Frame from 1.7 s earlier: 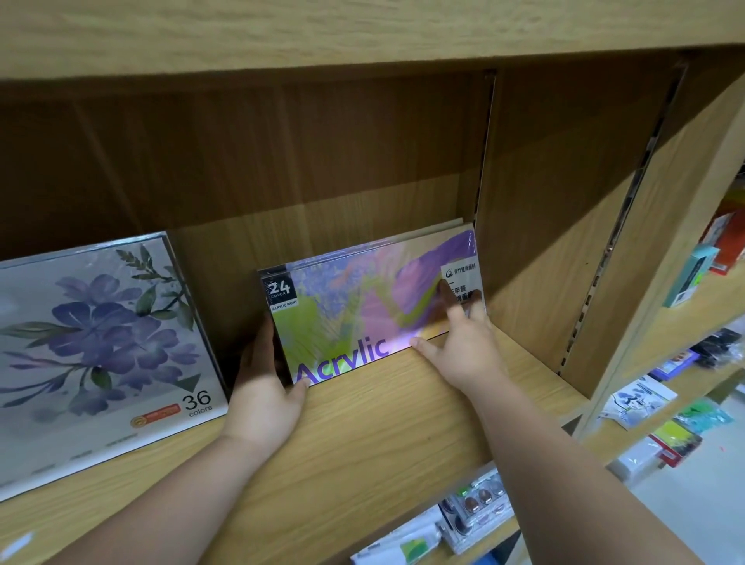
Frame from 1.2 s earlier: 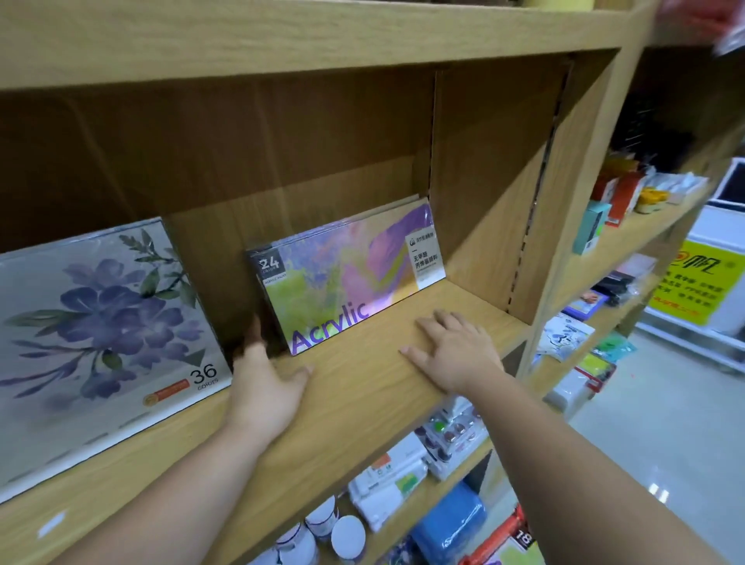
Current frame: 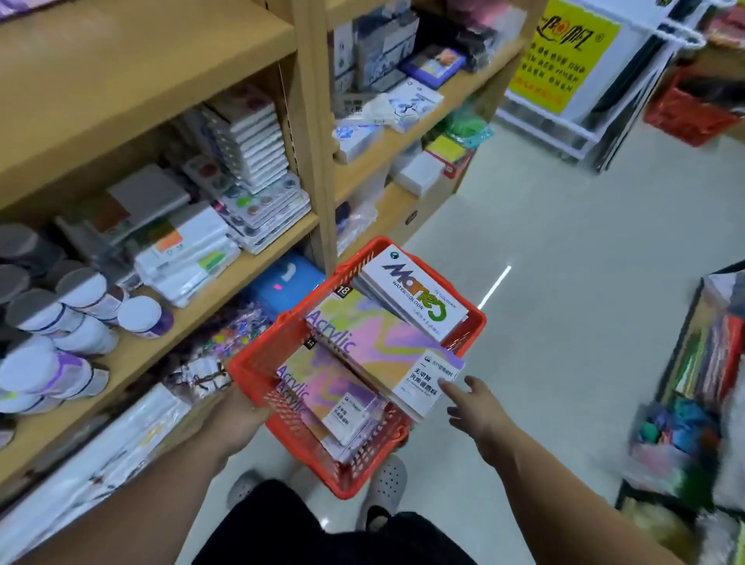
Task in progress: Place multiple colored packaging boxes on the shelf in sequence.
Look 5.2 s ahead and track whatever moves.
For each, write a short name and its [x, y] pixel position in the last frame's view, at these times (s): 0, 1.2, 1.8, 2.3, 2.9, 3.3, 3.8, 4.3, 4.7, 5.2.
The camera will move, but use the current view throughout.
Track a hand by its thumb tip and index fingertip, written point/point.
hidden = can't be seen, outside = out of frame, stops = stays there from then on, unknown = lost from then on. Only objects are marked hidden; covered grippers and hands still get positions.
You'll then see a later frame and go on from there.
18-colour acrylic paint boxes: [384, 347] [404, 337] [325, 205] [58, 21] [56, 4] outside outside outside outside outside
left hand: [285, 406]/[275, 390] [278, 293]/[275, 297] [141, 181]/[128, 166] outside outside outside outside outside outside [313, 341]/[290, 322]
right hand: [438, 379]/[462, 379] [481, 338]/[466, 334] [447, 143]/[422, 137] outside outside outside [103, 0]/outside [102, 23]/outside [269, 137]/[278, 106] [430, 323]/[447, 307]

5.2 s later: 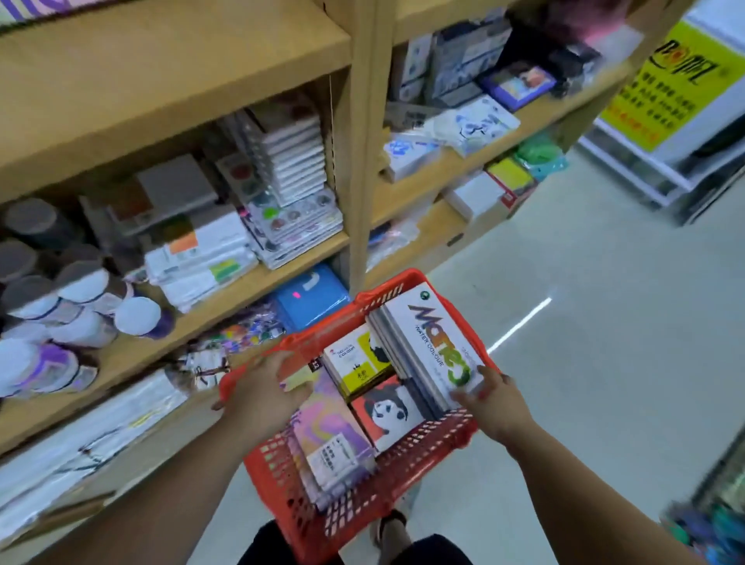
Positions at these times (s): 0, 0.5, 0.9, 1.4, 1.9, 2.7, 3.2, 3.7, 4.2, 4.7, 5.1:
12-colour acrylic paint boxes: [326, 429] [326, 429] [326, 429] [322, 421] [323, 421] [242, 413] [224, 428] [230, 425] [231, 424] [216, 413] [78, 384]
small 24-colour acrylic paint boxes: hidden hidden hidden hidden hidden [324, 434] [314, 429] [317, 430] [313, 427] [342, 398] [345, 324]
left hand: [312, 384]/[294, 353] [404, 328]/[384, 325] [346, 371]/[323, 360] [319, 416]/[305, 416] [313, 406]/[313, 418] [230, 388]/[232, 379] [204, 417]/[209, 405] [209, 405]/[216, 398] [212, 410]/[218, 397] [192, 377]/[199, 363] [58, 337]/[64, 302]
right hand: [448, 390]/[473, 370] [459, 395]/[472, 374] [411, 400]/[429, 375] [376, 432]/[375, 407] [383, 429]/[378, 410] [347, 428]/[349, 420] [345, 453]/[352, 459] [331, 437]/[355, 461] [330, 444]/[349, 452] [376, 409]/[390, 432] [410, 338]/[419, 362]

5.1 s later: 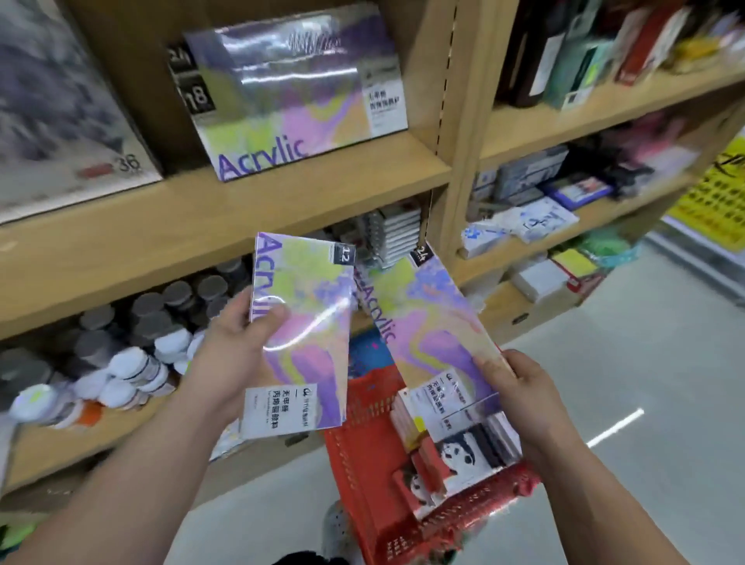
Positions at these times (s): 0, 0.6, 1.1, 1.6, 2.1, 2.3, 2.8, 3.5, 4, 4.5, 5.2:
12-colour acrylic paint boxes: [300, 333] [120, 197] [78, 145] [55, 147] [59, 161] [84, 173] [111, 181] [161, 120] [232, 99] [287, 137] [334, 140]
small 24-colour acrylic paint boxes: [433, 338] [347, 237] [268, 126] [305, 143] [315, 145] [316, 136] [315, 134] [330, 70] stops
left hand: [287, 312]/[294, 294] [113, 155]/[132, 144] [66, 95]/[94, 116] [58, 106]/[61, 109] [80, 134]/[63, 97] [113, 169]/[112, 101] [99, 190]/[86, 159] [137, 130]/[124, 125] [180, 101]/[168, 90] [232, 167]/[210, 135] [295, 159]/[263, 120]
right hand: [479, 351]/[484, 377] [398, 224]/[423, 236] [311, 106]/[341, 111] [347, 132]/[348, 72] [367, 132]/[377, 92] [369, 110]/[373, 71] [335, 133]/[366, 74] [297, 127]/[327, 113] [298, 159]/[315, 148] [358, 87]/[350, 69] [363, 133]/[418, 99]

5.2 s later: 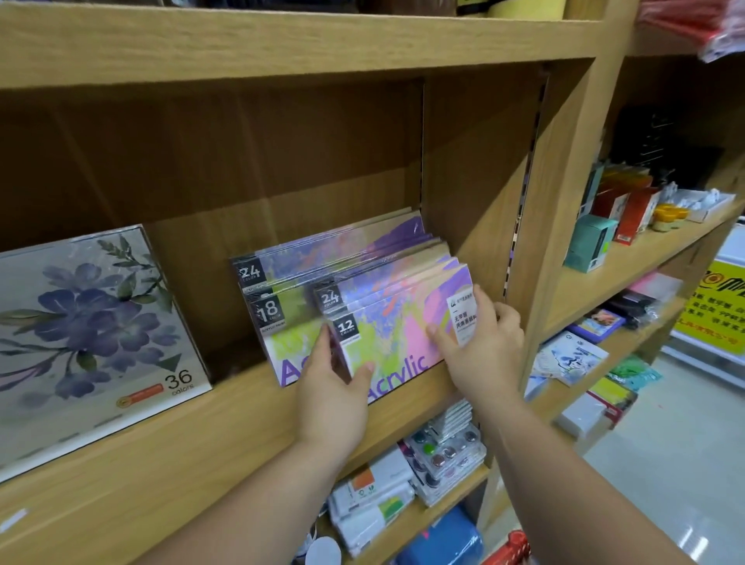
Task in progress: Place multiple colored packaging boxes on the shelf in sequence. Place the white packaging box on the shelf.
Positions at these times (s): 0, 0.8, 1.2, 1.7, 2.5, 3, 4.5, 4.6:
12-colour acrylic paint boxes: [405, 334] [422, 323] [426, 317] [425, 317] [418, 318] stops
left hand: [368, 360]/[331, 321] [369, 340]/[346, 315] [286, 357]/[273, 332] [295, 361]/[290, 342] [286, 466]/[278, 424] outside outside outside
right hand: [432, 324]/[478, 288] [363, 376]/[436, 297] [354, 360]/[412, 293] [351, 353]/[412, 296] [385, 414]/[419, 372] outside outside outside

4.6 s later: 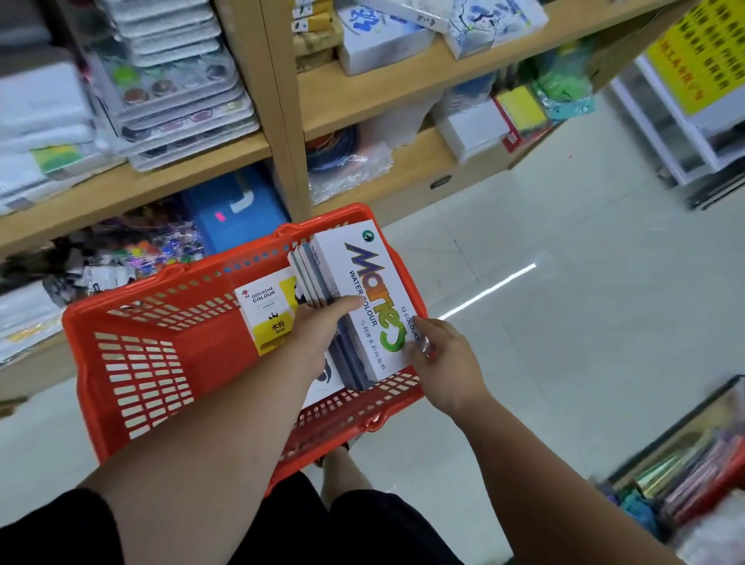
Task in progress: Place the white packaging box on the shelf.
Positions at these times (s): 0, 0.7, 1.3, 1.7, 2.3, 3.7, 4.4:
white Marie's watercolour boxes: [363, 303] [324, 332] [275, 348] outside hidden hidden hidden
left hand: [365, 299]/[350, 304] [318, 329]/[298, 326] [254, 349]/[271, 330] outside/[72, 256] unknown
right hand: [411, 339]/[414, 320] [357, 348]/[360, 339] [304, 364]/[319, 336] [33, 410]/[170, 266] unknown

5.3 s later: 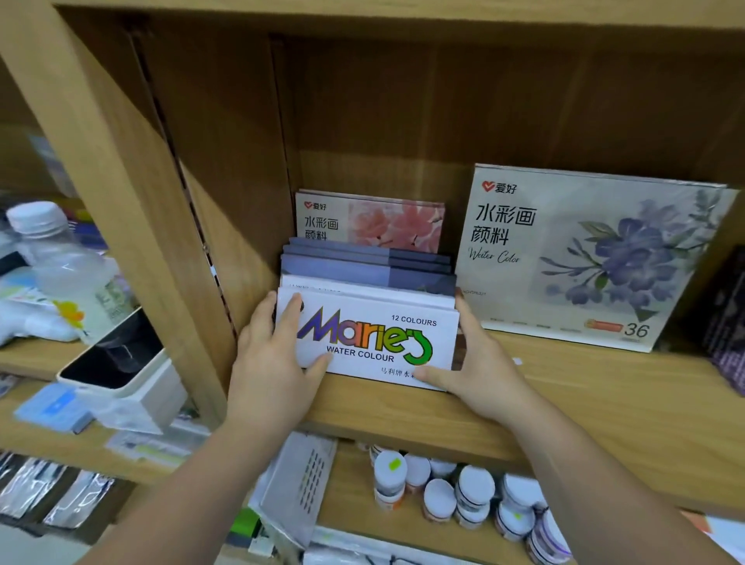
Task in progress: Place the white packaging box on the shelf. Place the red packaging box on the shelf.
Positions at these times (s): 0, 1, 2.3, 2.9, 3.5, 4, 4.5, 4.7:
white Marie's watercolour boxes: [367, 332] [350, 328] [334, 326] hidden hidden hidden hidden hidden
left hand: [328, 355]/[292, 299] [320, 362]/[312, 300] [395, 422]/[383, 387] outside outside outside outside outside
right hand: [410, 371]/[435, 294] [422, 335]/[436, 310] [510, 448]/[523, 418] outside outside outside outside outside

